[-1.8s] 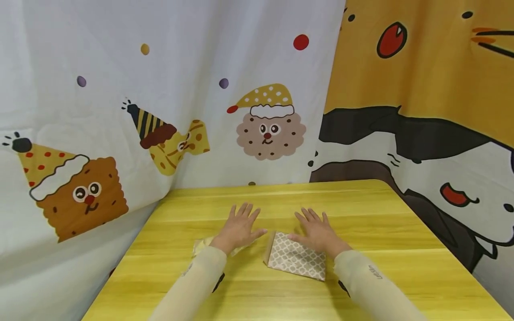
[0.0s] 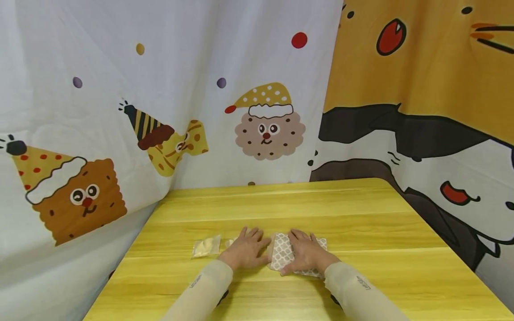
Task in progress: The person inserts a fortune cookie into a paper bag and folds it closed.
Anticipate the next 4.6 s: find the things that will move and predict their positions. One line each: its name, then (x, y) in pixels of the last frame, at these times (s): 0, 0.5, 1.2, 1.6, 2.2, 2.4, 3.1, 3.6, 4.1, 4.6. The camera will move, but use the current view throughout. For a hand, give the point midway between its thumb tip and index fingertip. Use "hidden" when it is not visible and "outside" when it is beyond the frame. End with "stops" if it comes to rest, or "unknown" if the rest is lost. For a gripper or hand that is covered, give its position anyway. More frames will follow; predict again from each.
left hand: (273, 251) (272, 251) (271, 247) (273, 236) (277, 237) (278, 240) (279, 249) (276, 238) (252, 227) (229, 225)

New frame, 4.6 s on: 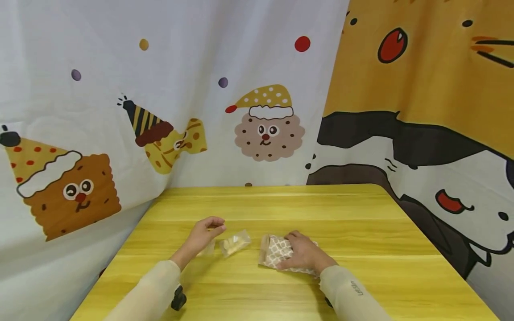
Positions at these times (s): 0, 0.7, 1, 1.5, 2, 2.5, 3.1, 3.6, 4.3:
fortune cookie in clear wrapper: (201, 247) (201, 247) (202, 247) (201, 247) (202, 241) (228, 238) (250, 241) (252, 243) (262, 247)
left hand: (226, 226) (196, 240) (197, 245) (197, 250) (198, 244) (225, 241) (246, 244) (249, 247) (260, 247)

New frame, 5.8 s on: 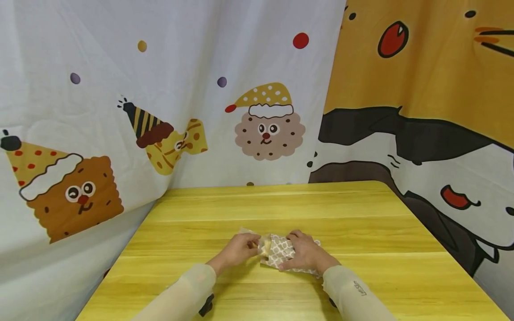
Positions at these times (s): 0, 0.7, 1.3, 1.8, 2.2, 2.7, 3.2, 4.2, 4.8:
fortune cookie in clear wrapper: (246, 233) (246, 233) (246, 233) (241, 246) (245, 245) (248, 243) (247, 244) (258, 250) (264, 249)
left hand: (263, 245) (271, 247) (249, 231) (238, 237) (243, 240) (243, 247) (242, 250) (255, 250) (262, 247)

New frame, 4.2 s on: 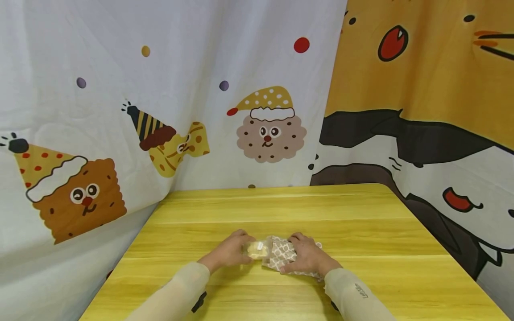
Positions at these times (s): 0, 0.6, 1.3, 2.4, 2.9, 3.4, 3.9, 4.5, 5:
patterned brown and white paper bag: (289, 255) (289, 255) (288, 255) (288, 255) (288, 243) (274, 216) (271, 229) stops
left hand: (256, 252) (263, 249) (261, 250) (271, 249) (265, 221) (276, 206) (270, 220) (268, 224) (268, 219)
right hand: (285, 254) (285, 255) (285, 254) (285, 255) (282, 237) (283, 211) (283, 218) (287, 217) (281, 227)

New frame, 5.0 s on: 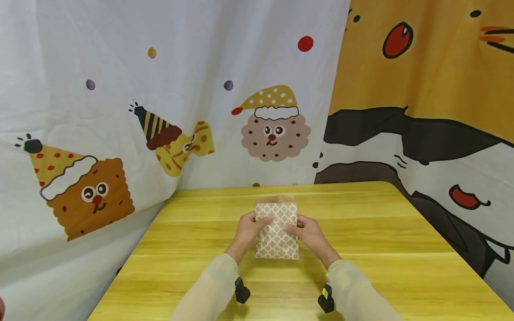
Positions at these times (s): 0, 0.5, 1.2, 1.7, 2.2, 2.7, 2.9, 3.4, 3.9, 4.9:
patterned brown and white paper bag: (277, 230) (280, 227) (283, 240) (285, 244) (283, 247) (283, 251) (284, 252) (283, 250) (283, 250) (282, 255)
left hand: (272, 217) (275, 220) (271, 221) (271, 220) (268, 223) (267, 222) (266, 224) (268, 224) (272, 224) (279, 226)
right hand: (286, 225) (291, 219) (294, 221) (298, 218) (296, 218) (298, 220) (297, 220) (293, 217) (291, 221) (281, 225)

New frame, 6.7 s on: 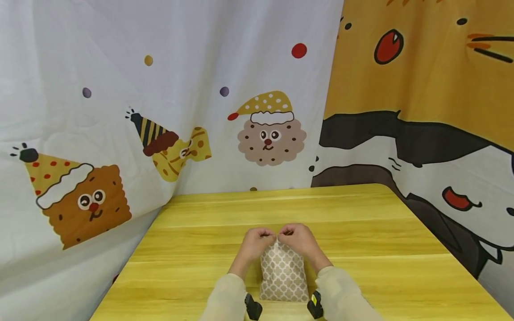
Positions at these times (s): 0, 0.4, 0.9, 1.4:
right hand: (280, 238) (282, 241) (287, 242) (299, 243)

